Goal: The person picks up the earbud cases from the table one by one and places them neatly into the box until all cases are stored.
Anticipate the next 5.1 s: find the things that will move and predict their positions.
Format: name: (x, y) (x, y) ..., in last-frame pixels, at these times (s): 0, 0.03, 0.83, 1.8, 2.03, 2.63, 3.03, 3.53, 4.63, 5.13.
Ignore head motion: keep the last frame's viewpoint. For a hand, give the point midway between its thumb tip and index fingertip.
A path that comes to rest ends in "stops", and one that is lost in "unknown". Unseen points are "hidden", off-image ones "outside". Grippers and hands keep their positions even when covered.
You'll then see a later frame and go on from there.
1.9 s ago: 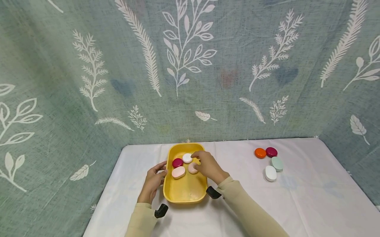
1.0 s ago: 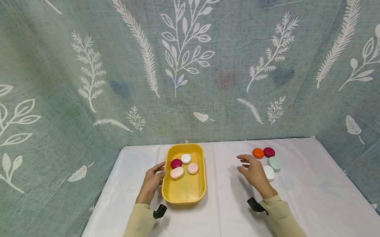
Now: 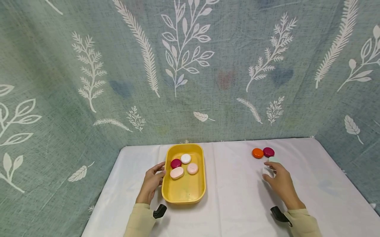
oval white earbud case: (268, 172) (268, 172) (267, 173) (262, 173) (257, 171) (239, 165) (226, 162) (212, 161) (189, 165) (184, 171)
right hand: (261, 171) (261, 172) (261, 174) (257, 174) (253, 172) (234, 165) (221, 163) (205, 163) (183, 168) (178, 173)

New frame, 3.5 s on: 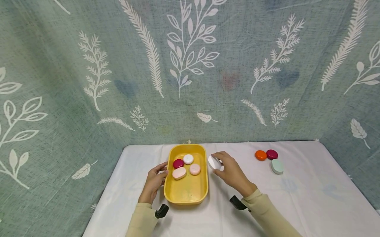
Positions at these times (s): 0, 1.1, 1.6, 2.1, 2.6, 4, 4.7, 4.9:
oval white earbud case: (214, 163) (192, 166) (187, 171) (182, 178) (180, 184) stops
right hand: (208, 164) (186, 168) (180, 174) (176, 181) (175, 187) (213, 165) (249, 164) (256, 164)

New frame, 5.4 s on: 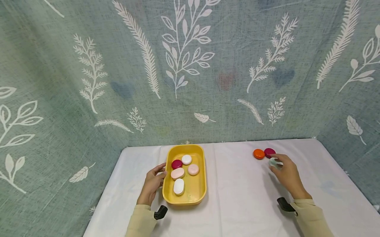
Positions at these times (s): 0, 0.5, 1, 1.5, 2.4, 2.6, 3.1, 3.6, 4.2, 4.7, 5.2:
oval mint green earbud case: (275, 163) (275, 164) (275, 164) (274, 165) (257, 163) (251, 163) (239, 162) (228, 163) (215, 162) (205, 161) (197, 162)
right hand: (267, 163) (271, 164) (271, 165) (270, 166) (252, 165) (246, 164) (235, 164) (223, 164) (210, 163) (199, 163) (190, 165)

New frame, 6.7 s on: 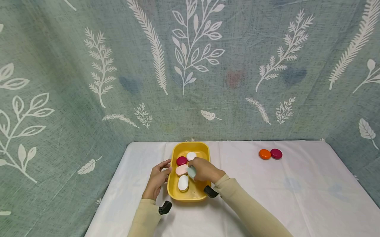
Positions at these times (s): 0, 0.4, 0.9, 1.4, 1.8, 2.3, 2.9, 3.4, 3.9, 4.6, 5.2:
right hand: (187, 175) (188, 177) (188, 178) (191, 170) (209, 160) (240, 159) (259, 159) (262, 159) (261, 161) (258, 159) (254, 161)

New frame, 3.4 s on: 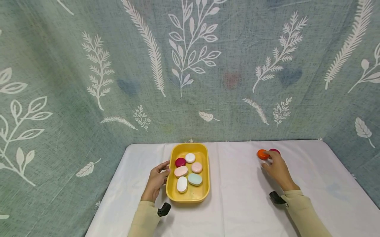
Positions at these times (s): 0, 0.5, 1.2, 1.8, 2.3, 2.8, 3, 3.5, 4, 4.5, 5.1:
round orange earbud case: (262, 155) (262, 154) (261, 156) (258, 160) (255, 162) (244, 161) (239, 161) (228, 161) (216, 162) (205, 165) (194, 171)
right hand: (260, 159) (259, 161) (256, 160) (253, 162) (249, 164) (238, 163) (233, 163) (222, 163) (209, 165) (198, 168) (186, 174)

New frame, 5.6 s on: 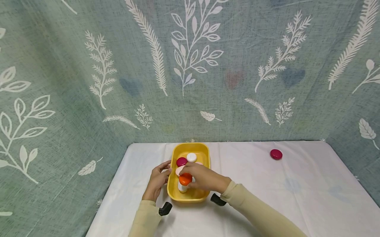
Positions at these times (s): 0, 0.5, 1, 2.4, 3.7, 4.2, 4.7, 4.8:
round orange earbud case: (185, 178) (181, 186) (178, 191) (183, 194) stops
right hand: (178, 182) (174, 190) (171, 195) (231, 165) (276, 157) (273, 155) (268, 157) (266, 158)

